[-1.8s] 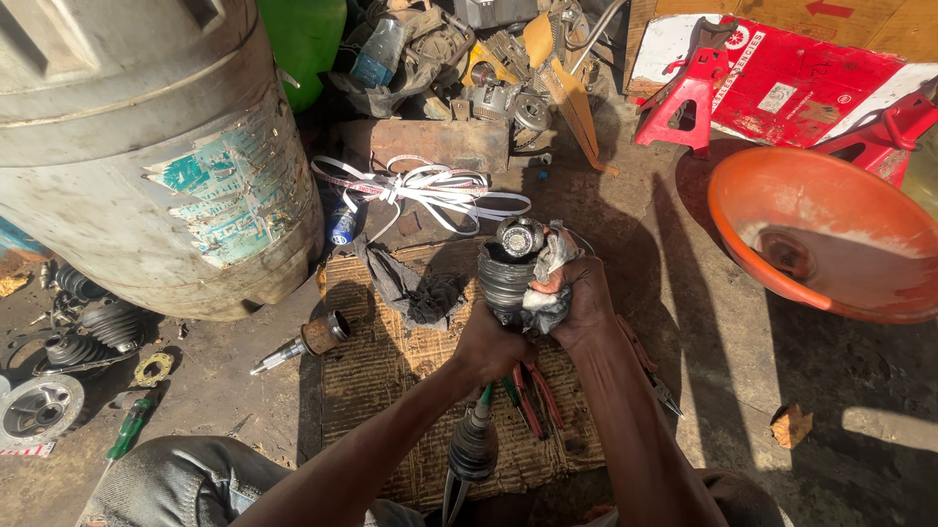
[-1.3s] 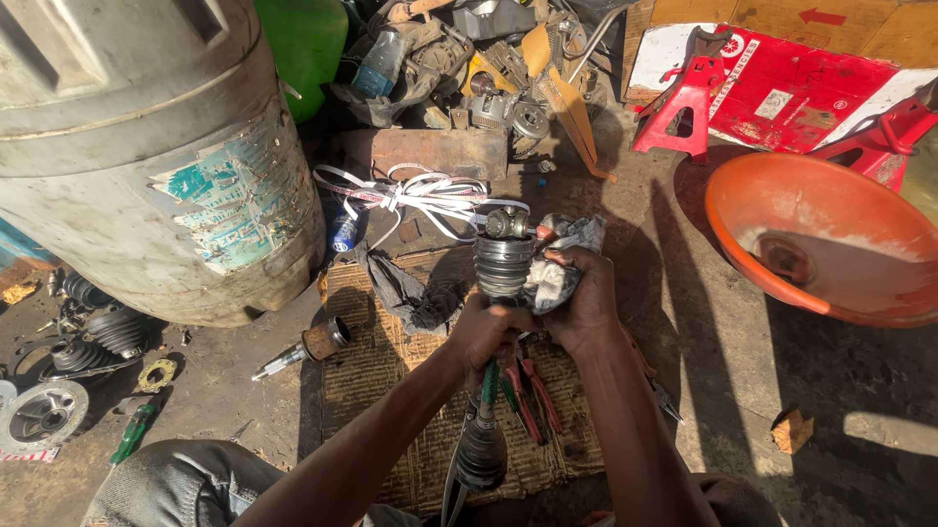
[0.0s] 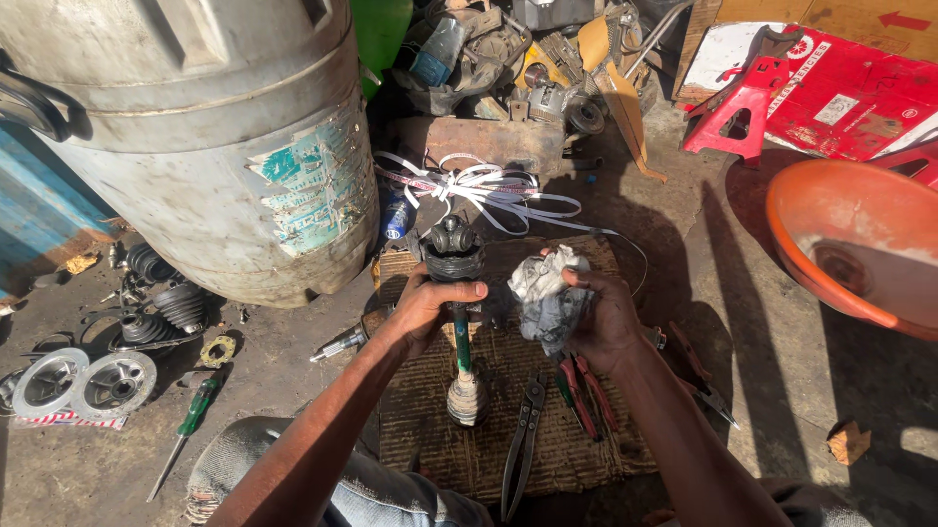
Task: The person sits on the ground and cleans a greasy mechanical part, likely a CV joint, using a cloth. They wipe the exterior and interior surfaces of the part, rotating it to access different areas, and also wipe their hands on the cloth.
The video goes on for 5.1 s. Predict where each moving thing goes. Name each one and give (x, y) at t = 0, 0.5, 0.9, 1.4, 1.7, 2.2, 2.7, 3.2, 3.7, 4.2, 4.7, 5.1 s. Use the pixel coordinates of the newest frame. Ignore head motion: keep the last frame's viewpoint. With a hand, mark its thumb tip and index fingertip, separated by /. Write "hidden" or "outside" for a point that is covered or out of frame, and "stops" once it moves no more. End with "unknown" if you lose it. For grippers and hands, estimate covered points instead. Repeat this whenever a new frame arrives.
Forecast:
CV axle with green shaft and rubber boots: (460, 328) (445, 324) (439, 327) (436, 328) (434, 337) (440, 329) (442, 329) (440, 327) (445, 338) (440, 342) (443, 333) (450, 353)
greasy white-grey cloth: (548, 297) (493, 278) (471, 280) (443, 290) (467, 302) (462, 294) (456, 301) (483, 287) (436, 301) (445, 310) (500, 282) (445, 247)
left hand: (480, 293)/(476, 279) (460, 287)/(450, 266) (426, 257)/(441, 250) (423, 259)/(441, 256) (453, 299)/(458, 280) (440, 282)/(448, 264) (443, 291)/(454, 274) (432, 281)/(452, 266) (432, 281)/(444, 267) (447, 295)/(456, 269) (462, 303)/(456, 283) (462, 282)/(448, 256)
right hand: (572, 270)/(544, 261) (503, 285)/(488, 239) (463, 281)/(460, 260) (463, 288)/(435, 275) (490, 288)/(465, 276) (482, 280)/(460, 269) (477, 295)/(453, 272) (511, 275)/(493, 258) (454, 287)/(433, 268) (469, 286)/(447, 274) (527, 238)/(528, 227) (415, 222)/(469, 202)

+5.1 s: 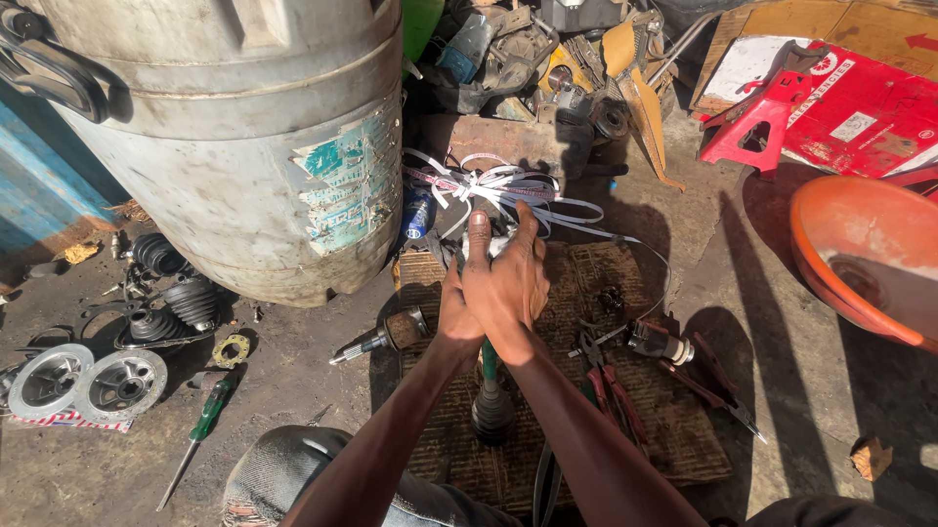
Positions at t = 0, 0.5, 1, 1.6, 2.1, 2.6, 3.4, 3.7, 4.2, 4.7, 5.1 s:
CV axle with green shaft and rubber boots: (490, 354) (495, 343) (494, 334) (493, 338) (485, 319) (501, 335) (504, 335) (510, 349) (508, 345) (515, 343) (519, 357)
greasy white-grey cloth: (497, 246) (524, 261) (549, 254) (524, 266) (526, 265) (525, 280) (607, 271) (570, 260) (567, 268) (577, 268) (584, 264)
left hand: (506, 282)/(488, 255) (509, 331)/(513, 295) (531, 298)/(493, 242) (488, 328)/(478, 267) (482, 292)/(479, 244) (508, 312)/(495, 274) (543, 313)/(514, 251) (566, 302)/(541, 252) (544, 310)/(537, 258) (549, 313)/(543, 253) (537, 336)/(555, 275)
right hand: (471, 219)/(521, 201) (534, 203)/(556, 206) (587, 209)/(559, 210) (528, 210)/(537, 217) (566, 219)/(548, 222) (566, 217)/(544, 230) (622, 224)/(606, 227) (587, 228)/(589, 210) (555, 263)/(556, 225) (565, 265)/(571, 227) (576, 261)/(574, 232)

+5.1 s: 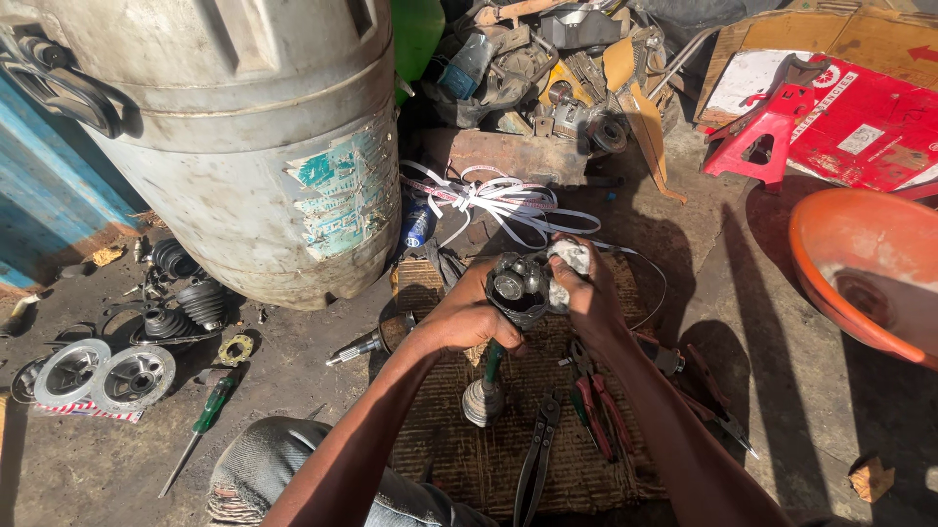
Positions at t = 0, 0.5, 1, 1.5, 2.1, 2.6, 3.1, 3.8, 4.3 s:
CV axle with green shaft and rubber boots: (495, 354) (490, 350) (496, 353) (492, 332) (480, 361) (486, 362) (474, 341) (483, 345) (484, 330)
greasy white-grey cloth: (566, 268) (551, 245) (558, 264) (567, 241) (536, 265) (540, 256) (524, 250) (569, 225) (595, 259)
left hand: (513, 335)/(534, 278) (543, 303)/(493, 247) (516, 336)/(532, 275) (505, 314)/(486, 251) (523, 312)/(506, 266) (493, 345)/(525, 303) (515, 302)/(476, 256) (524, 332)/(515, 258) (518, 302)/(488, 242)
right hand: (557, 264)/(557, 237) (550, 241)/(541, 232) (543, 273)/(540, 249) (575, 247)/(566, 222) (527, 288)/(528, 260) (521, 262)/(528, 242) (525, 252)/(527, 231) (582, 207)/(570, 204) (632, 240)/(621, 228)

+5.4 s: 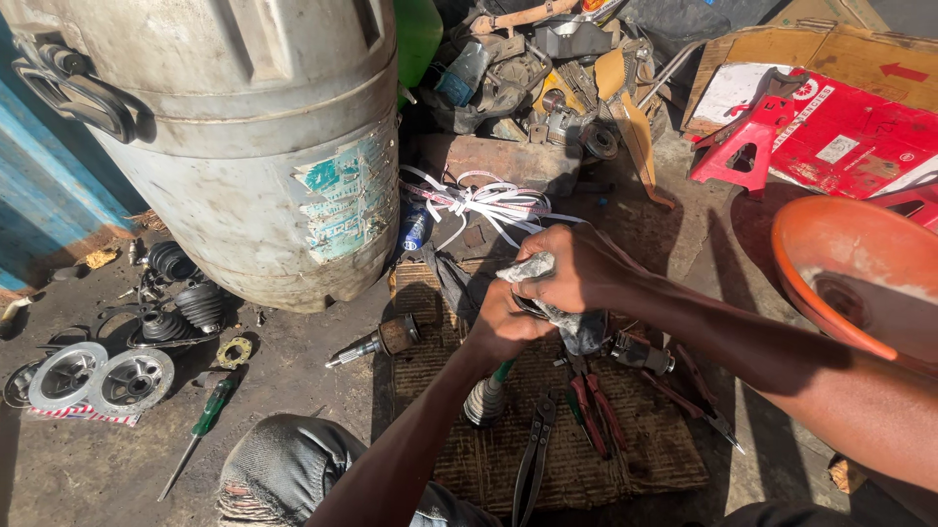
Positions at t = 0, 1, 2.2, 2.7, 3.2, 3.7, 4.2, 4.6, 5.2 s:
CV axle with green shaft and rubber boots: (503, 369) (505, 343) (499, 353) (493, 408) (496, 342) (499, 406) (500, 366) (496, 356) (536, 297)
greasy white-grey cloth: (557, 300) (535, 288) (543, 324) (532, 315) (521, 305) (527, 316) (534, 327) (485, 250) (586, 291)
left hand: (542, 323)/(553, 313) (523, 325)/(535, 308) (519, 313)/(520, 279) (542, 283)/(519, 270) (506, 316)/(508, 288) (569, 293)/(547, 285) (499, 336)/(513, 328) (538, 311)/(536, 291) (575, 305)/(543, 267)
right hand: (522, 296)/(525, 262) (504, 288)/(504, 245) (499, 267)/(513, 238) (480, 261)/(495, 241) (481, 266)/(484, 237) (508, 252)/(527, 236) (492, 305)/(485, 271) (490, 271)/(490, 241) (551, 240)/(585, 214)

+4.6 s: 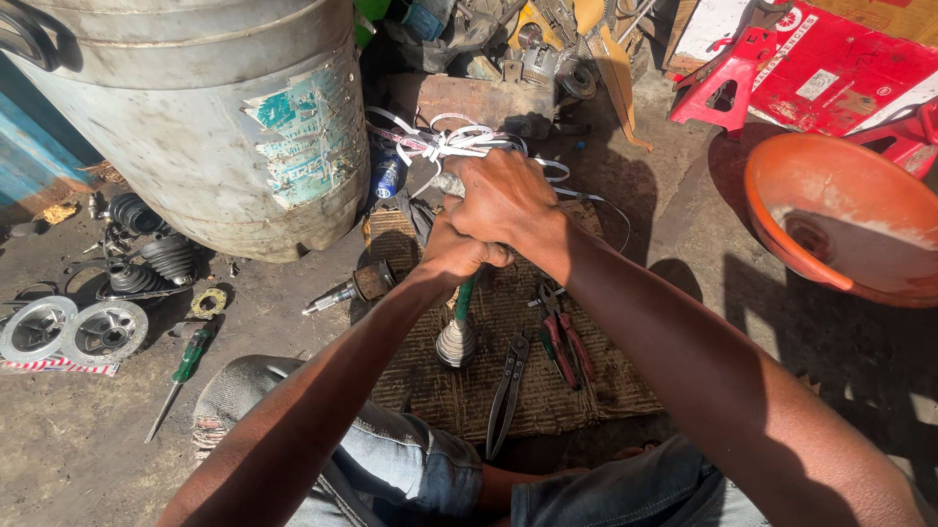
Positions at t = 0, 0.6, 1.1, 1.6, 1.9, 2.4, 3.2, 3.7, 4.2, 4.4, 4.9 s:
CV axle with green shaft and rubber boots: (466, 293) (504, 232) (461, 331) (464, 340) (467, 334) (532, 250) (483, 311) (469, 297) (470, 294) (464, 293) (464, 311)
greasy white-grey cloth: (451, 184) (558, 230) (508, 207) (500, 212) (534, 229) (548, 233) (520, 226) (595, 200) (591, 218) (589, 201) (512, 250)
left hand: (508, 247)/(506, 228) (541, 239)/(511, 203) (526, 249)/(531, 217) (536, 273)/(524, 253) (538, 270)/(543, 247) (559, 287)/(562, 269) (518, 297)/(530, 269) (489, 276)/(504, 233) (490, 275)/(490, 222) (483, 274)/(469, 220) (511, 266)/(511, 242)
right hand: (457, 206)/(458, 176) (523, 178)/(558, 151) (529, 220)/(492, 188) (509, 225)/(504, 188) (520, 226)/(525, 194) (544, 226)/(534, 223) (565, 265)/(535, 269) (629, 188)/(618, 162) (626, 199)/(622, 195) (619, 177)/(612, 167) (513, 258)/(506, 200)

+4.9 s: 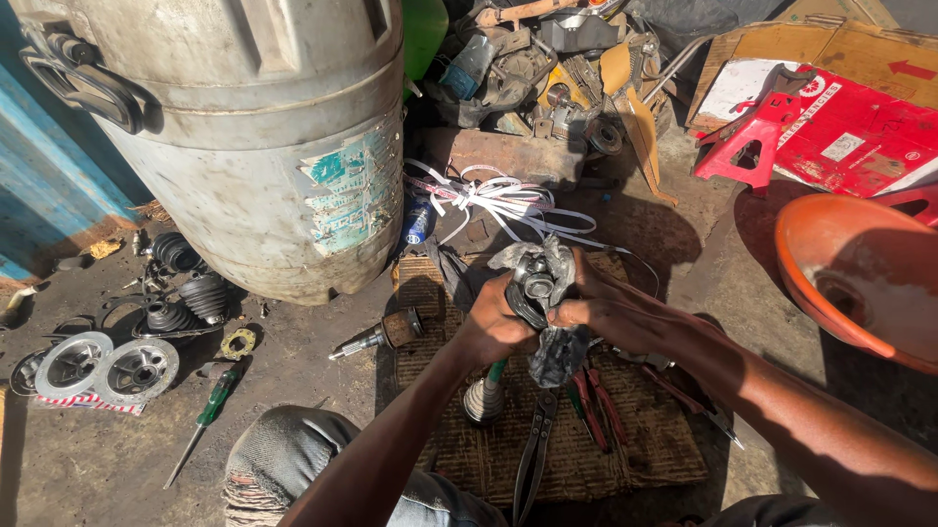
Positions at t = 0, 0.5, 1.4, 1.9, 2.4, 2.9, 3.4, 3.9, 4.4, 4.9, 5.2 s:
CV axle with green shaft and rubber boots: (498, 366) (504, 376) (507, 361) (489, 355) (490, 368) (498, 363) (534, 275) (496, 364) (499, 369) (488, 357) (499, 269)
greasy white-grey cloth: (551, 307) (610, 315) (667, 295) (652, 198) (558, 282) (549, 309) (541, 298) (546, 299) (540, 319) (519, 292) (508, 302)
left hand: (547, 321)/(546, 296) (586, 307)/(560, 277) (533, 341)/(545, 274) (543, 315)/(514, 266) (543, 321)/(531, 267) (545, 338)/(561, 305) (566, 308)/(529, 272) (526, 349)/(543, 313) (540, 343)/(553, 307) (502, 335)/(512, 294) (529, 299)/(489, 261)
right hand: (554, 317)/(544, 256) (615, 285)/(604, 283) (698, 268)/(680, 240) (678, 231)/(697, 187) (582, 352)/(551, 293) (583, 343)/(552, 321) (526, 308)/(543, 320) (589, 331)/(563, 323) (572, 345)/(560, 340) (563, 316)/(520, 304) (504, 314)/(508, 316)

